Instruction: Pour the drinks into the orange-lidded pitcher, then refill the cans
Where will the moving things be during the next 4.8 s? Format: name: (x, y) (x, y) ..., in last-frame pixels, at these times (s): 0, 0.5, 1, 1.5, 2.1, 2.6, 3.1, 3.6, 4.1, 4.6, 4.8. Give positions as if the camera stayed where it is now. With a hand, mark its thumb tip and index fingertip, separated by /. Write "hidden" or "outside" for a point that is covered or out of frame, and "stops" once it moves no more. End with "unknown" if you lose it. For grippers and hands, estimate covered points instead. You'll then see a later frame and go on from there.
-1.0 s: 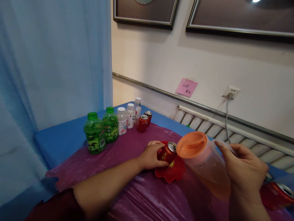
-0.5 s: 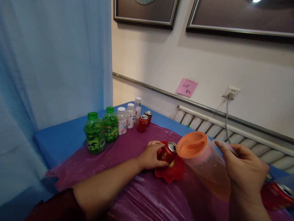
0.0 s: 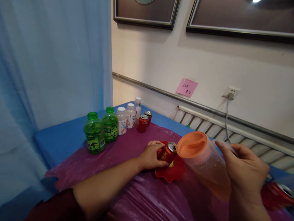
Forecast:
clear pitcher with orange lid: (206, 166) (206, 166) (206, 166) (201, 155) (203, 149) (207, 152) (210, 151) stops
red drink can: (168, 153) (168, 153) (168, 153) (168, 151) (169, 150) (169, 149) (169, 150) (172, 153) (177, 154) (275, 203) outside
left hand: (168, 167)/(167, 150) (168, 167)/(167, 150) (168, 167)/(167, 150) (168, 164)/(167, 146) (167, 160)/(167, 144) (168, 159)/(168, 144) (167, 158)/(167, 141) (170, 163)/(170, 144) (169, 164)/(172, 144) (168, 149)/(169, 140) (167, 148)/(168, 141)
right hand: (218, 140)/(223, 148) (218, 140)/(223, 148) (218, 140)/(223, 147) (226, 137)/(226, 148) (232, 139)/(226, 149) (232, 142)/(233, 143) (244, 149)/(240, 149) (168, 161)/(181, 147) (170, 160)/(181, 148) (262, 197)/(280, 199) (291, 205)/outside

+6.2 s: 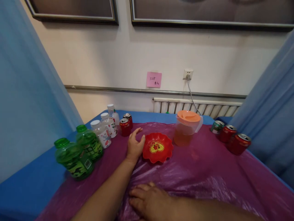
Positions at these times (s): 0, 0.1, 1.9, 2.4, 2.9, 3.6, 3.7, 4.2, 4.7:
red drink can: (125, 127) (125, 127) (124, 125) (128, 122) (148, 122) (157, 137) (158, 134) (156, 134) (155, 136)
left hand: (144, 135)/(141, 129) (143, 135)/(140, 128) (130, 126)/(119, 121) (133, 123)/(125, 122) (155, 124)/(145, 118) (156, 140)/(152, 128) (157, 141)/(153, 127) (158, 141)/(154, 129) (156, 141)/(152, 130)
right hand: outside/(127, 204) outside/(127, 205) outside/(124, 213) outside/(124, 213) unknown

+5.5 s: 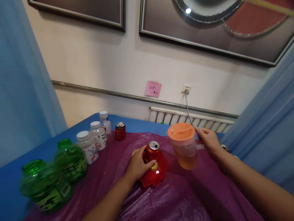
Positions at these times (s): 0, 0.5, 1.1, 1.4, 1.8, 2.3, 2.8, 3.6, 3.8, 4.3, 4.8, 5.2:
clear pitcher with orange lid: (184, 146) (181, 152) stops
left hand: (153, 161)/(149, 147) (153, 164)/(151, 150) (154, 165)/(151, 151) (154, 165)/(152, 151) (155, 166)/(152, 151) (155, 167)/(152, 151) (155, 167)/(153, 153) (155, 166)/(152, 150) (154, 166)/(152, 151) (153, 165)/(150, 149) (154, 165)/(152, 150) (154, 166)/(152, 150)
right hand: (195, 128)/(201, 138) (186, 132)/(197, 141) (182, 131)/(195, 137) (181, 131)/(195, 137) (180, 132)/(195, 138) (179, 133)/(193, 139) (178, 133)/(191, 139) (178, 132)/(193, 138) stops

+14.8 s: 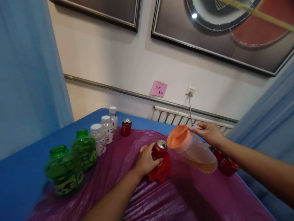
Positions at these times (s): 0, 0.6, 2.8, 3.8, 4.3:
right hand: (187, 128)/(203, 133) (187, 128)/(202, 134) (214, 145)/(210, 148) (187, 172)/(185, 170) (185, 172)/(182, 169)

